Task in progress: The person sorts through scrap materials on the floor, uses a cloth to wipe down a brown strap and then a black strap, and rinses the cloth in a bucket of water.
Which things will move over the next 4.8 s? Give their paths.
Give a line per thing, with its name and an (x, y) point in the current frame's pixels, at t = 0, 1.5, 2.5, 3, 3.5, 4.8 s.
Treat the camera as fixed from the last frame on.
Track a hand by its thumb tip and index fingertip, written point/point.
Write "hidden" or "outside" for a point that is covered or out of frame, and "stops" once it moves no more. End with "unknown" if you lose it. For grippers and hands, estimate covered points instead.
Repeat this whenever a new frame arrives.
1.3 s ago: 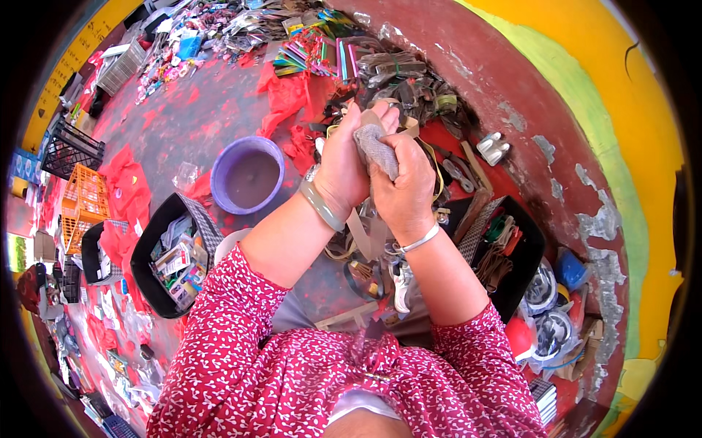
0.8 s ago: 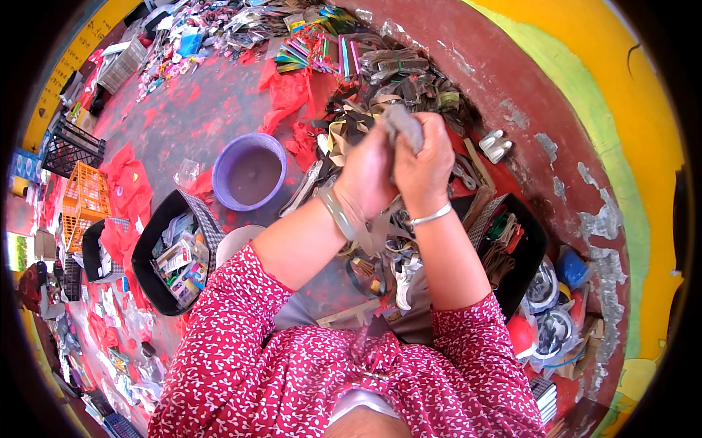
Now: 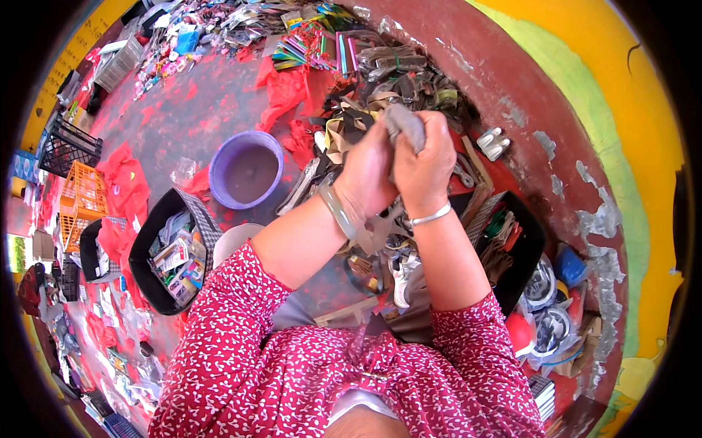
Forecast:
grey cloth: (405, 127) (410, 120) (385, 128) (409, 118) (409, 115) (399, 118)
brown webbing strap: (381, 224) (384, 141) (386, 93) (390, 136) (395, 174) (391, 208)
left hand: (381, 112)/(418, 114) (371, 95)/(403, 95) (360, 102)/(410, 105) (368, 107)/(422, 113) (359, 101)/(418, 109) (364, 104)/(413, 112)
right hand: (403, 133)/(413, 119) (414, 133)/(427, 105) (389, 146)/(404, 122) (400, 133)/(417, 120) (400, 131)/(418, 120) (398, 136)/(408, 120)

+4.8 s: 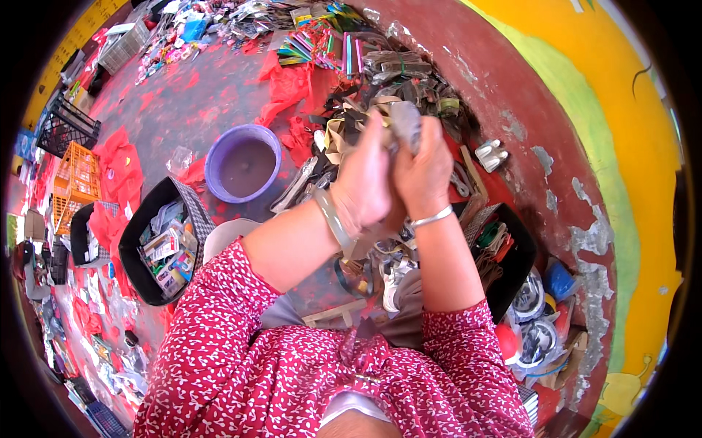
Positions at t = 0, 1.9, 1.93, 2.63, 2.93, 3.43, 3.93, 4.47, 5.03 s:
grey cloth: (405, 124) (393, 133) (404, 128) (396, 118) (395, 121) (372, 137) (401, 121) (372, 141) (401, 127)
brown webbing strap: (391, 214) (375, 145) (388, 203) (394, 202) (388, 210) (363, 227) (392, 193) (364, 227) (391, 212)
left hand: (373, 108)/(420, 119) (360, 100)/(417, 117) (363, 101)/(419, 118) (376, 108)/(414, 107) (378, 111)/(410, 111) (364, 103)/(395, 102) (387, 118)/(414, 118) (366, 107)/(400, 110) (382, 115)/(412, 117)
right hand: (403, 142)/(414, 127) (388, 146)/(406, 131) (389, 144)/(408, 129) (398, 139)/(407, 121) (400, 144)/(406, 129) (375, 166)/(380, 147) (403, 140)/(411, 131) (381, 161)/(388, 144) (401, 145)/(410, 138)

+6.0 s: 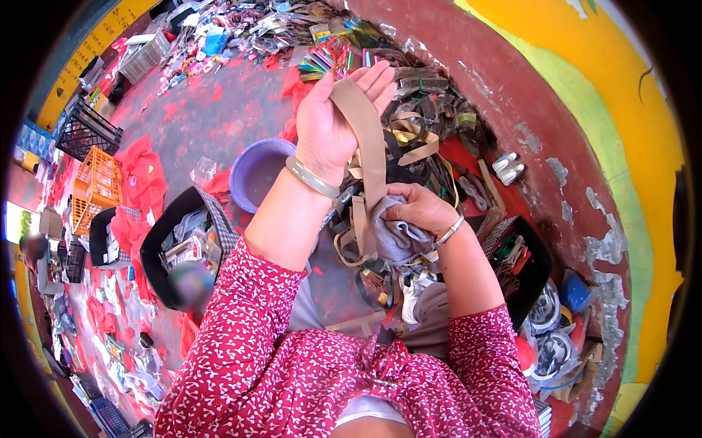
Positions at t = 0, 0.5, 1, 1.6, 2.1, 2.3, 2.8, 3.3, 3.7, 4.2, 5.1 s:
grey cloth: (399, 233) (410, 218) (419, 159) (440, 143) (412, 162) (435, 147) (411, 166) (442, 152) (480, 154) (436, 163) (425, 164)
brown webbing strap: (366, 131) (397, 147) (375, 131) (414, 153) (401, 135) (394, 143) (406, 136) (423, 170) (405, 150) (395, 147) (412, 136)
left hand: (328, 70)/(373, 66) (394, 104)/(423, 112) (401, 120)/(430, 120) (399, 122)/(433, 123) (388, 116)/(420, 116) (406, 128)/(437, 126) (395, 117)/(424, 116) (413, 139)/(442, 139) (384, 108)/(413, 110) (382, 103)/(412, 105) (412, 117)/(438, 119)
right hand: (385, 217)/(369, 195) (409, 195)/(400, 177) (423, 159)/(421, 144) (441, 148)/(449, 131) (414, 172)/(414, 157) (437, 154)/(438, 140) (415, 172)/(416, 159) (443, 156)/(446, 143) (485, 143)/(489, 136) (460, 141)/(439, 137) (436, 153)/(429, 140)

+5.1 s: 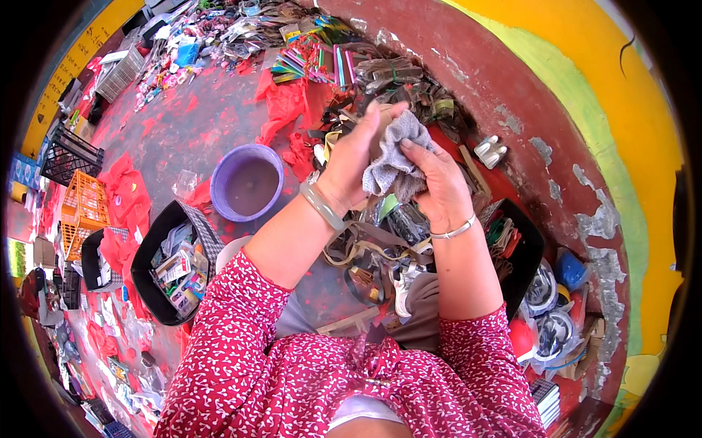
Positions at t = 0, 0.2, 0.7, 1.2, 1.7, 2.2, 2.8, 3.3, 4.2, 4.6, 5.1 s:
grey cloth: (397, 157) (445, 131) (377, 160) (398, 132) (397, 135) (431, 125) (386, 201) (390, 201) (356, 147) (365, 138) (393, 226)
brown webbing strap: (381, 129) (363, 125) (374, 126) (354, 149) (381, 113) (413, 178) (362, 132) (350, 141) (349, 231) (357, 231) (352, 137)
left hand: (378, 109)/(407, 109) (332, 88)/(375, 78) (351, 113)/(406, 110) (361, 117)/(415, 114) (359, 117)/(417, 125) (407, 146)/(431, 148) (319, 74)/(377, 84) (327, 86)/(364, 80) (318, 96)/(381, 96) (326, 94)/(382, 98) (300, 75)/(355, 68)
right hand: (407, 144)/(399, 131) (470, 127)/(467, 114) (387, 162)/(382, 131) (393, 138)/(394, 116) (391, 143)/(395, 120) (440, 124)/(437, 118) (382, 196)/(366, 175) (399, 177)/(384, 151) (349, 178)/(347, 148) (355, 165)/(354, 136) (377, 212)/(363, 175)

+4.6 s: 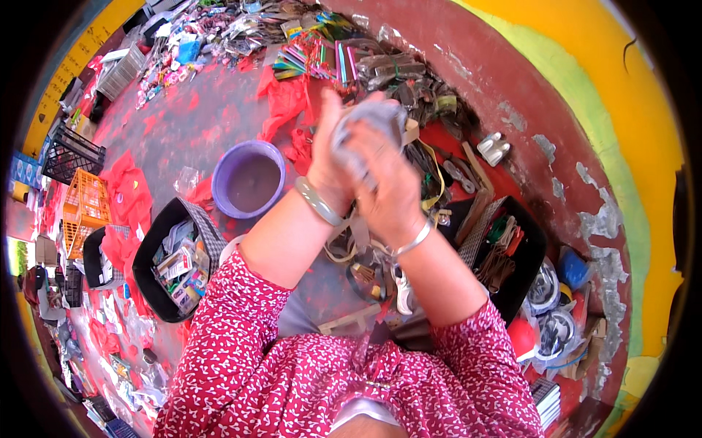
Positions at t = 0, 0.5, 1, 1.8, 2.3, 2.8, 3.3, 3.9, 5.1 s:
grey cloth: (367, 134) (396, 223) (396, 210) (357, 251) (403, 226) (443, 204) (455, 188) (449, 184) (423, 226)
brown webbing strap: (359, 228) (355, 132) (378, 142) (328, 141) (363, 142) (413, 161) (389, 190) (376, 127) (377, 135)
left hand: (328, 89)/(385, 93) (302, 70)/(357, 63) (342, 78)/(393, 103) (291, 81)/(317, 64) (305, 78)/(343, 79) (395, 143)/(410, 95) (402, 168)/(419, 155) (359, 90)/(401, 100) (289, 80)/(334, 80)
right hand: (357, 161)/(356, 131) (380, 208)/(366, 171) (389, 166)/(375, 167) (329, 231)/(318, 227) (392, 200)/(371, 190) (435, 168)/(407, 159) (452, 144)/(422, 150) (454, 156)/(429, 140) (413, 191)/(394, 187)

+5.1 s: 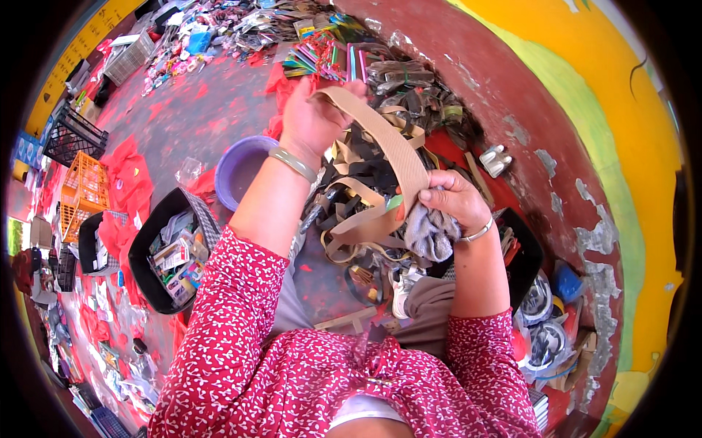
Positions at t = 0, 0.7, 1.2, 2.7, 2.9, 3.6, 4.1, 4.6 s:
grey cloth: (430, 231) (396, 256) (416, 252) (413, 137) (392, 138) (407, 139) (414, 144) (436, 148)
brown webbing strap: (389, 140) (360, 152) (358, 148) (382, 233) (379, 228) (376, 226) (393, 123) (409, 145)
left hand: (305, 79)/(348, 82) (350, 68)/(380, 71) (316, 68)/(343, 65) (394, 119)/(431, 121) (373, 115)/(410, 116) (366, 106)/(418, 112) (381, 115)/(419, 111) (390, 119)/(429, 112)
right hand: (422, 197)/(405, 191) (372, 242)/(355, 236) (399, 234)/(386, 233) (407, 135)/(406, 116) (396, 151)/(396, 129) (399, 159)/(396, 138) (412, 145)/(421, 132) (428, 142)/(438, 139)

